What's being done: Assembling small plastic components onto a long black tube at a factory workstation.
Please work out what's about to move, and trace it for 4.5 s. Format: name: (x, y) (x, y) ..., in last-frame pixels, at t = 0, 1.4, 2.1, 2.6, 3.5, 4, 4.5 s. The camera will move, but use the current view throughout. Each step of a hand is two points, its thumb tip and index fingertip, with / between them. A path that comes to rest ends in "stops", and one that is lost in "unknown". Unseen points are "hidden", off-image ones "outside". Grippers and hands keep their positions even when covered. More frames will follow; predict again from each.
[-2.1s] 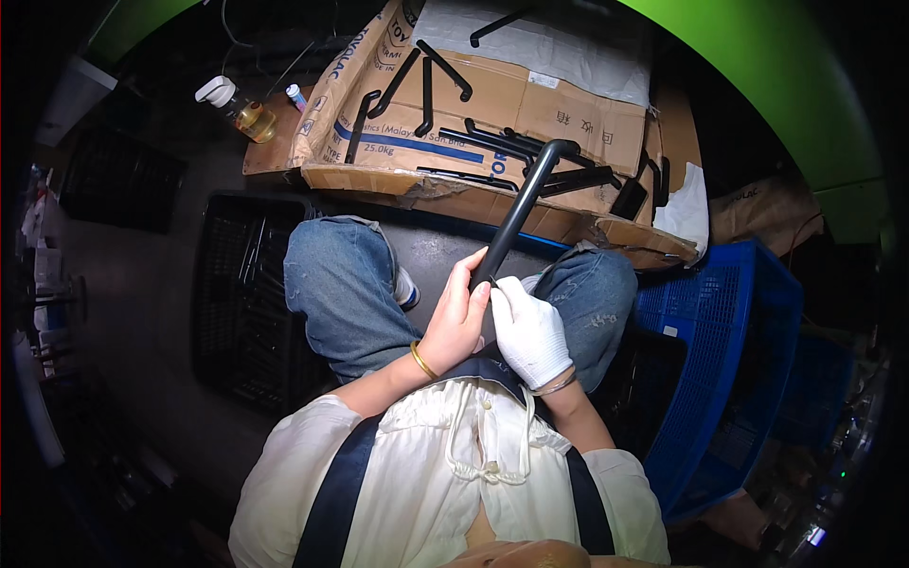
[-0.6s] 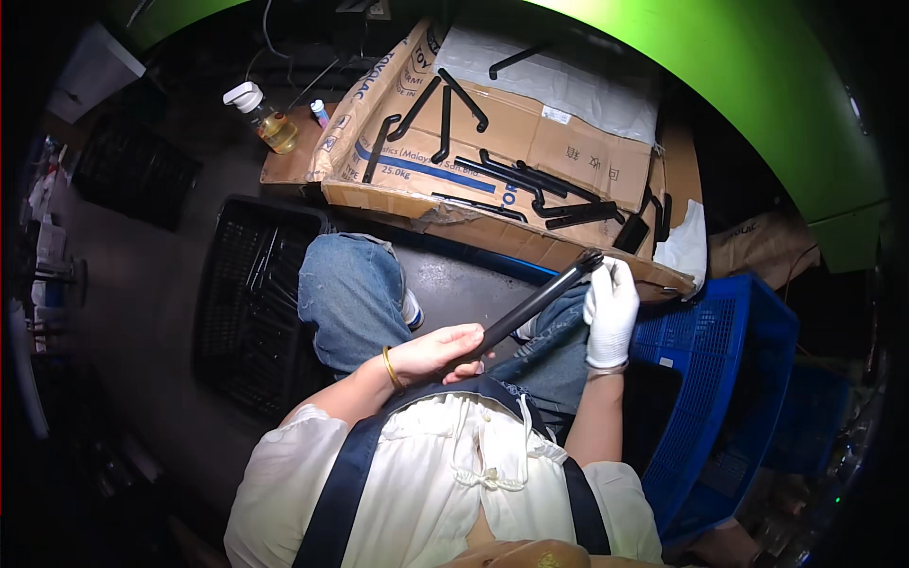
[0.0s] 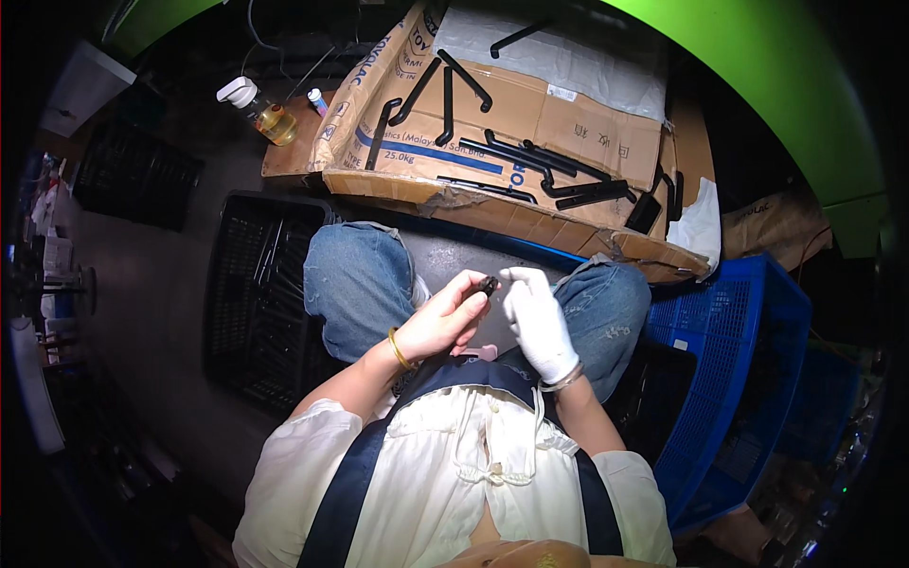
black tube with bent end: (452, 327) (449, 316) (475, 300) (465, 286) (460, 281) (465, 294) (462, 317)
small thin trimming blade: (504, 277) (548, 270) (538, 287) (480, 304) (528, 276) hidden hidden
left hand: (485, 296)/(497, 289) (493, 287)/(495, 270) (495, 286)/(498, 308) (474, 310)/(475, 301) (460, 328)/(458, 315) (420, 272)/(451, 294) (406, 212)/(444, 240)
right hand: (512, 289)/(502, 277) (537, 282)/(536, 276) (520, 289)/(521, 278) (488, 319)/(488, 317) (518, 295)/(513, 297) (485, 282)/(486, 286) (477, 379)/(492, 366)

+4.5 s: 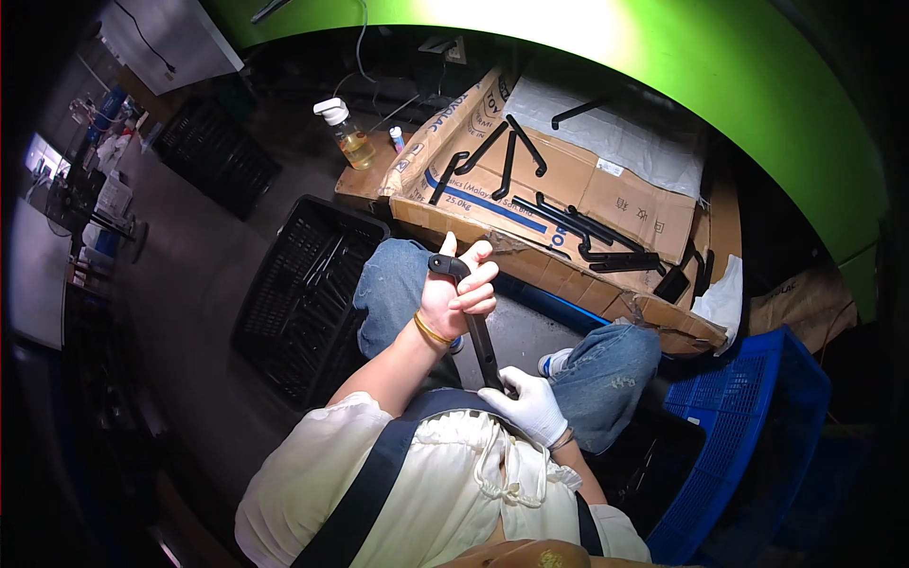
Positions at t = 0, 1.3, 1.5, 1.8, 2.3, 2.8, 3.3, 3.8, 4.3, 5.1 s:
compact stack of black tubes: (672, 285) (672, 285) (672, 285) (672, 285) (656, 296) (657, 298) (659, 293) (668, 283) (675, 280) (674, 289)
left hand: (448, 232)/(474, 256) (315, 335)/(302, 336) (311, 275)/(297, 268) (429, 193)/(424, 169) (467, 209)/(470, 192) (463, 208)/(466, 192) (462, 208)/(464, 192) (466, 208)/(469, 192) (466, 208)/(469, 193) (481, 211)/(482, 195)
right hand: (481, 393)/(497, 386) (553, 343)/(550, 344) (567, 342)/(561, 341) (626, 306)/(616, 307) (657, 273)/(662, 278) (667, 294)/(671, 298) (663, 280)/(683, 289) (649, 285)/(686, 284) (657, 289)/(696, 285) (597, 278)/(600, 263)

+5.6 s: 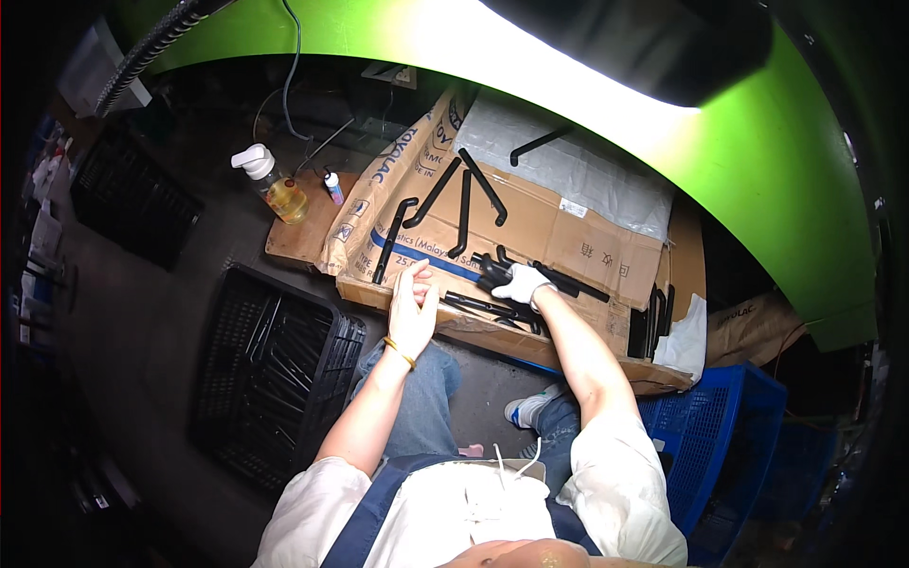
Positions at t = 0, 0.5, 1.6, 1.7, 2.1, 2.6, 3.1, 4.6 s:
small thin trimming blade: hidden (615, 274) (685, 312) (684, 313) (674, 305) (673, 306) (672, 308) (662, 305)
bunch of black bent tubes: (500, 278) (513, 288) (542, 302) (531, 262) (438, 222) (436, 236) (436, 236) hidden
bunch of black bent tubes: (483, 308) (483, 308) (483, 308) (483, 308) (483, 308) (490, 318) (468, 232) hidden
bunch of black bent tubes: (557, 280) (557, 280) (557, 280) (557, 280) (557, 280) (557, 280) (557, 280) (466, 189)
left hand: (434, 288)/(426, 264) (486, 315)/(508, 277) (472, 303)/(500, 269) (457, 278)/(474, 236) (418, 242)/(408, 200) (449, 323)/(457, 315) (432, 250)/(423, 238) (438, 224)/(418, 197)
right hand: (495, 296)/(510, 276) (598, 272)/(592, 264) (675, 303)/(668, 293) (675, 304)/(667, 292) (663, 297)/(655, 287) unknown

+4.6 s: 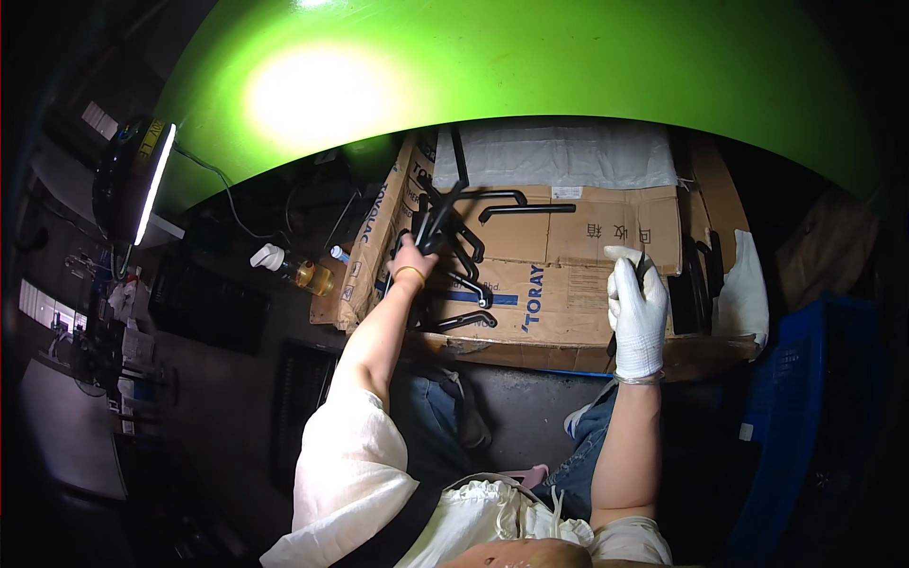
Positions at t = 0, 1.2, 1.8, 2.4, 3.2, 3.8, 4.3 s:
small thin trimming blade: (641, 266) (633, 283) (626, 273) (575, 347) (503, 429) (454, 457) (452, 458)
pair of black bent tubes: (514, 204) (519, 192) (452, 268) hidden hidden hidden hidden
black tube with bent end: hidden hidden hidden (464, 365) (438, 356) (457, 382) (462, 381)
left hand: (436, 259)/(412, 241) (497, 223)/(501, 193) (447, 294)/(476, 280) (479, 408)/(483, 389) (466, 393)/(472, 373) (438, 452)/(454, 411) (445, 457)/(452, 413)
right hand: (621, 260)/(606, 254) (614, 276)/(603, 270) (613, 271)/(603, 269) (448, 346)/(460, 337) (492, 435)/(493, 436) (459, 465)/(464, 462) (453, 466)/(464, 467)

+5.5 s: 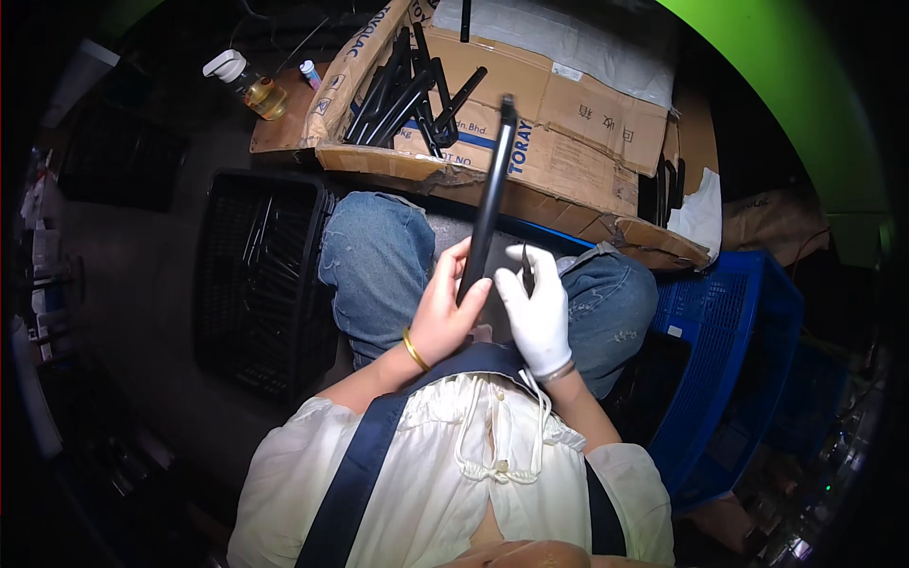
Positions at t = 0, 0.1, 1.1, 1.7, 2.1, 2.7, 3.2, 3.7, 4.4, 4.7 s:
small thin trimming blade: (524, 261) (520, 256) (480, 289) (480, 294) (482, 296) (488, 297) (630, 210) (509, 259) (495, 277) (521, 253)
black tube with bent end: (489, 207) (511, 213) (529, 237) (531, 246) (534, 250) (534, 241) (531, 266) (451, 296) (455, 293) (460, 277)
left hand: (481, 285)/(476, 243) (491, 287)/(480, 245) (456, 248)/(500, 252) (460, 252)/(501, 261) (465, 255)/(504, 266) (454, 249)/(499, 257) (476, 300)/(498, 297) (479, 267)/(493, 260) (486, 277)/(488, 268) (484, 264)/(487, 254)
right hand: (491, 275)/(503, 258) (491, 264)/(508, 245) (492, 297)/(494, 299) (491, 305)/(496, 307) (493, 308)/(495, 309) (487, 304)/(497, 299) (602, 198)/(594, 191) (522, 272)/(509, 257) (505, 289)/(507, 283) (507, 271)/(519, 249)

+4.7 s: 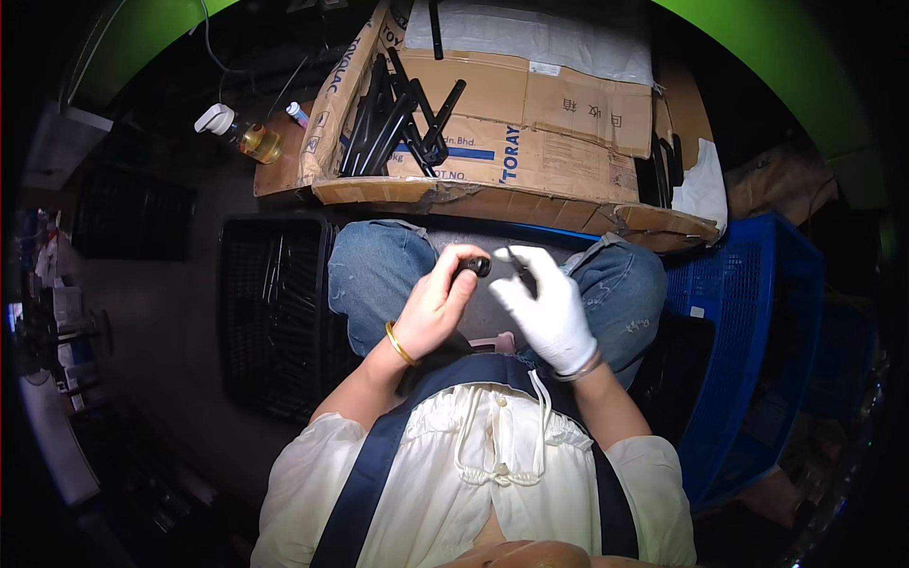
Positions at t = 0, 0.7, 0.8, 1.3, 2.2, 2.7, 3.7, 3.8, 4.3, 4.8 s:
small thin trimming blade: (513, 260) (473, 283) (464, 286) (461, 292) hidden hidden hidden hidden hidden hidden
black tube with bent end: (457, 291) (463, 277) (460, 275) (449, 271) (450, 292) (467, 312) hidden hidden hidden hidden
black tube with bent end: hidden hidden hidden hidden hidden hidden (398, 86) (403, 78) (546, 258) (544, 244)
left hand: (478, 275)/(482, 265) (452, 279)/(461, 275) (452, 286)/(458, 277) (457, 296)/(456, 284) (389, 247)/(423, 273) (413, 202)/(456, 224) (401, 115)/(386, 111) (416, 93)/(402, 95) (524, 287)/(542, 288) (508, 299)/(522, 270)
right hand: (500, 279)/(511, 257) (487, 294)/(483, 289) (477, 301)/(474, 295) (473, 309)/(472, 304) (473, 273)/(475, 276) (475, 373)/(496, 362) (681, 376)/(680, 377) (710, 340)/(709, 337) (562, 214)/(560, 228) (575, 222)/(562, 231)

